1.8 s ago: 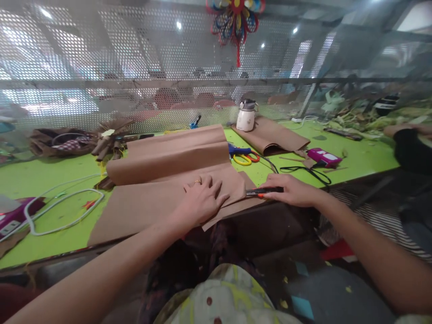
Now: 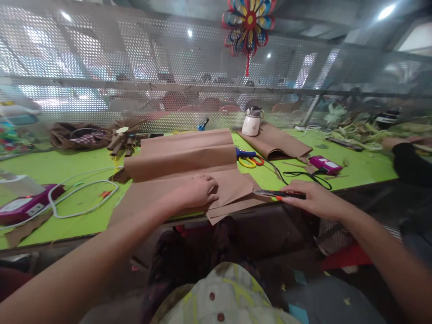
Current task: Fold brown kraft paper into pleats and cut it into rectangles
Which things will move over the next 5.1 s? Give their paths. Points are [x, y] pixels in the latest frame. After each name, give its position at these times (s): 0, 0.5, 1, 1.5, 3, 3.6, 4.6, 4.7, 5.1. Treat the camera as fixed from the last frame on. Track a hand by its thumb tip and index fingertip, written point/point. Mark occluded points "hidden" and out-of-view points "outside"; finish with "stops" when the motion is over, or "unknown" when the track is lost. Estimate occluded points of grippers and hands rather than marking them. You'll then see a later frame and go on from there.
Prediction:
orange utility knife: [281, 194] [258, 196] [258, 200] [249, 203] [236, 212] [231, 211] [200, 221] stops
brown kraft paper piece: [182, 191] [176, 190] [183, 192] [184, 194] [200, 196] stops
left hand: [220, 197]/[214, 196] [218, 196]/[217, 192] [218, 196]/[217, 192] [218, 197]/[217, 193] [199, 191]/[199, 192] [188, 204]/[196, 194] [189, 205]/[197, 192] [189, 206]/[197, 192] [181, 205]/[185, 199]
right hand: [281, 199]/[276, 196] [257, 201]/[252, 196] [259, 204]/[254, 202] [251, 208]/[245, 205] [238, 216]/[233, 211] [234, 215]/[228, 213] [202, 226]/[204, 227] [199, 226]/[203, 228] [201, 227]/[201, 225]

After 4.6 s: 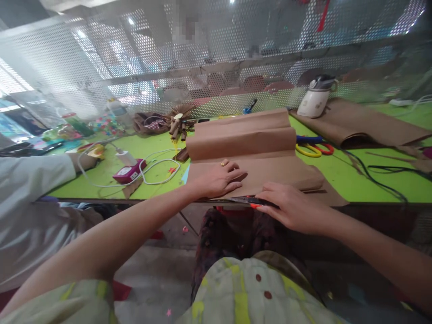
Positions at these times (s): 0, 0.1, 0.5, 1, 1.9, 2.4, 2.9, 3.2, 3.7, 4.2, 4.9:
orange utility knife: [255, 202] [254, 204] [257, 203] [250, 203] [221, 207] [209, 209] [197, 223] [321, 190] [304, 152] [303, 165] [303, 165]
brown kraft paper piece: [251, 176] [251, 178] [249, 176] [249, 177] [248, 177] [249, 177] [250, 177] [241, 173] [244, 175] [241, 177] [230, 155]
left hand: [242, 185]/[248, 174] [241, 186]/[247, 174] [234, 183]/[237, 179] [216, 185]/[224, 178] [216, 184]/[224, 181] [219, 181]/[226, 179] [216, 185]/[226, 177] [221, 181]/[223, 176] [229, 179]/[223, 175] [227, 178]/[226, 168] [192, 141]/[186, 129]
right hand: [258, 207]/[258, 208] [256, 206]/[257, 209] [258, 208]/[255, 206] [252, 207]/[251, 207] [225, 211]/[229, 212] [211, 212]/[217, 210] [197, 231]/[205, 225] [313, 198]/[299, 189] [303, 159]/[304, 154] [254, 172]/[255, 164] [257, 145]/[264, 147]

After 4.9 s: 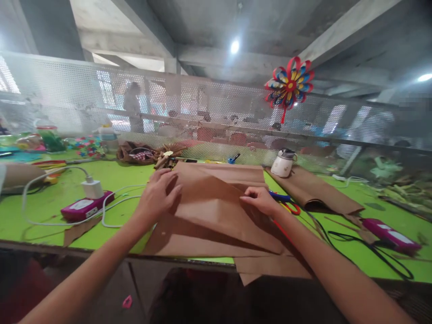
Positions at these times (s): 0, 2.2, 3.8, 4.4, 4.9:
brown kraft paper piece: [215, 205] [225, 189] [237, 196] [227, 213] [232, 217]
left hand: [181, 185]/[178, 173] [217, 182]/[225, 184] [229, 195]/[227, 183] [224, 220]/[226, 214] [218, 217]/[220, 207]
right hand: [241, 198]/[247, 201] [241, 197]/[245, 206] [254, 191]/[251, 201] [239, 233]/[234, 219] [226, 260]/[223, 234]

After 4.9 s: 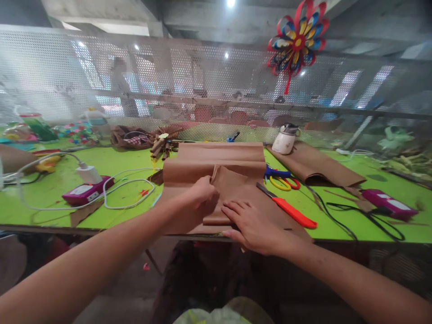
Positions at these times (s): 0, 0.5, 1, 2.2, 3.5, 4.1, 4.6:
brown kraft paper piece: [229, 194] [227, 194] [226, 196] [226, 203] [227, 172] [220, 164] [228, 164]
left hand: [216, 195]/[218, 186] [224, 202]/[225, 203] [224, 204]/[229, 202] [208, 184]/[204, 175] [213, 170]/[221, 178] [209, 167]/[212, 173] [213, 170]/[209, 164]
right hand: [224, 233]/[221, 210] [223, 231]/[219, 210] [229, 227]/[224, 212] [238, 233]/[226, 224] [240, 163]/[239, 161] [236, 174]/[235, 176] [238, 176]/[237, 172]

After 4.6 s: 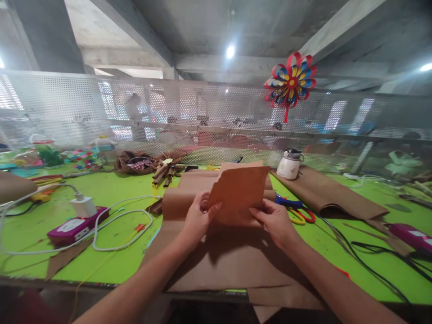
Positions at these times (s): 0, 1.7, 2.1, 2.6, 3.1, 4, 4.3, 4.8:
brown kraft paper piece: [238, 195] [251, 211] [242, 203] [246, 208] [250, 212] [246, 227] [241, 215] [231, 225]
left hand: [222, 203]/[216, 194] [238, 237]/[233, 244] [235, 225]/[233, 232] [237, 232]/[235, 237] [234, 235]/[234, 219] unknown
right hand: [249, 209]/[248, 203] [271, 185]/[269, 184] [270, 217]/[265, 201] [266, 215]/[260, 213] [260, 234]/[248, 228] [271, 272]/[255, 270] [256, 234]/[244, 222] [250, 227]/[247, 231]

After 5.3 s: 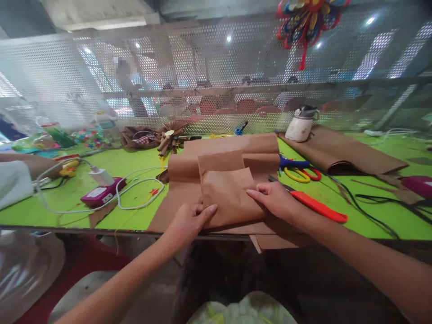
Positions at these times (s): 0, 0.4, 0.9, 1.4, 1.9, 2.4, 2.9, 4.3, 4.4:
brown kraft paper piece: [227, 193] [227, 194] [229, 190] [229, 194] [229, 193] [237, 203] stops
left hand: [217, 209]/[204, 229] [212, 215]/[201, 228] [227, 216]/[235, 206] [245, 244]/[244, 210] [245, 244]/[242, 209] [249, 257]/[246, 220] [249, 259]/[247, 220] [245, 248]/[246, 221] [245, 249]/[246, 221]
right hand: [246, 191]/[257, 204] [246, 196]/[253, 202] [249, 192]/[254, 200] [247, 184]/[248, 181] [243, 184]/[246, 181] [254, 191]/[260, 196] [255, 214]/[246, 204] [256, 213]/[248, 201] [256, 214]/[250, 202]

